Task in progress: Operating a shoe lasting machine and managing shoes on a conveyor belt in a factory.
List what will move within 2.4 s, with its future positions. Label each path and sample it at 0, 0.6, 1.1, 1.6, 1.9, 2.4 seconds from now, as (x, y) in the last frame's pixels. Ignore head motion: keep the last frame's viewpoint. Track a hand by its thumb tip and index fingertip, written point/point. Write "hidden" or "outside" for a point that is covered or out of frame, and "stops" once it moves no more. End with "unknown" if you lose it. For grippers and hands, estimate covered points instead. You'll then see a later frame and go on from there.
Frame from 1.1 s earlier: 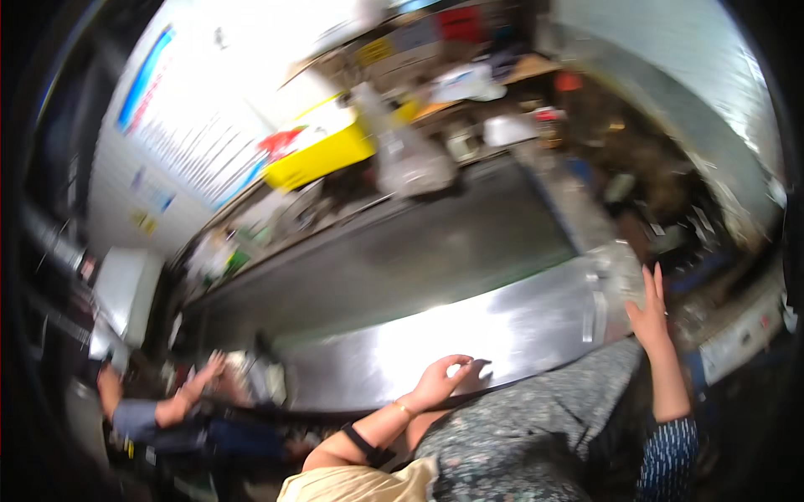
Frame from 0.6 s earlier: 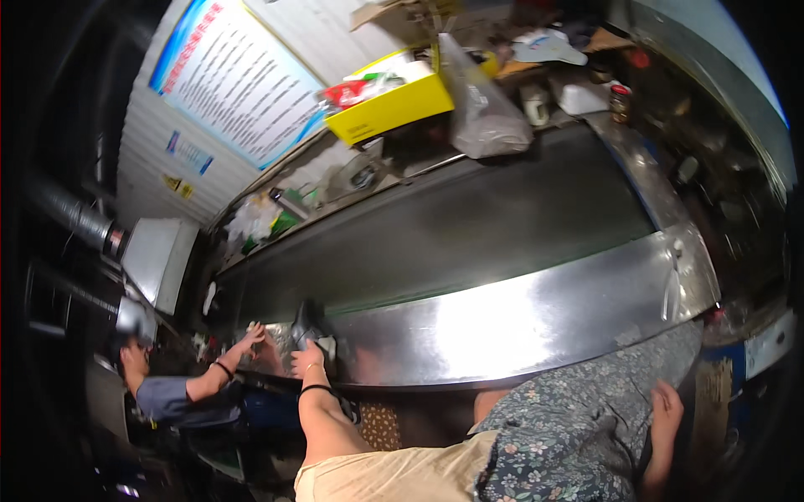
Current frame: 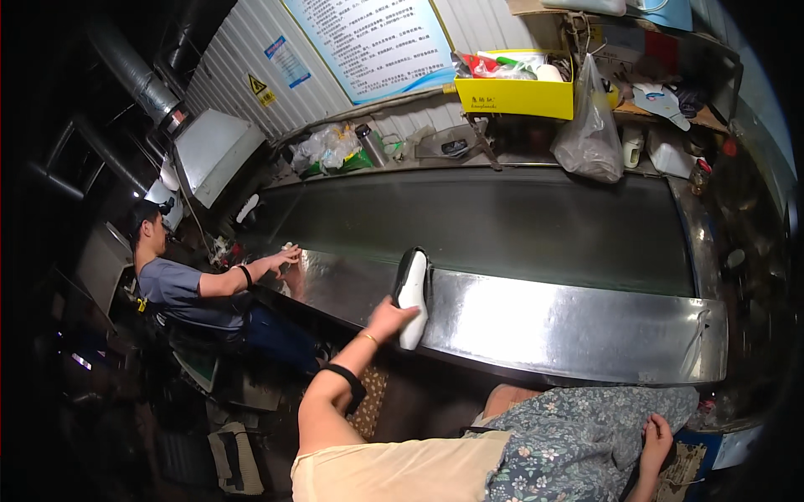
black shoe with white insole: (412, 296) hidden (722, 438) (687, 451) (698, 447) (707, 423)
left hand: (417, 311)/(397, 301) (656, 433)/(683, 397) (706, 391)/(708, 388) (682, 417)/(688, 404) (688, 409)/(691, 399) (686, 390)/(668, 386)
right hand: (652, 425)/(653, 417) (724, 397)/(741, 383) (685, 421)/(704, 403) (665, 439)/(647, 434) (671, 428)/(669, 432) (665, 417)/(669, 422)

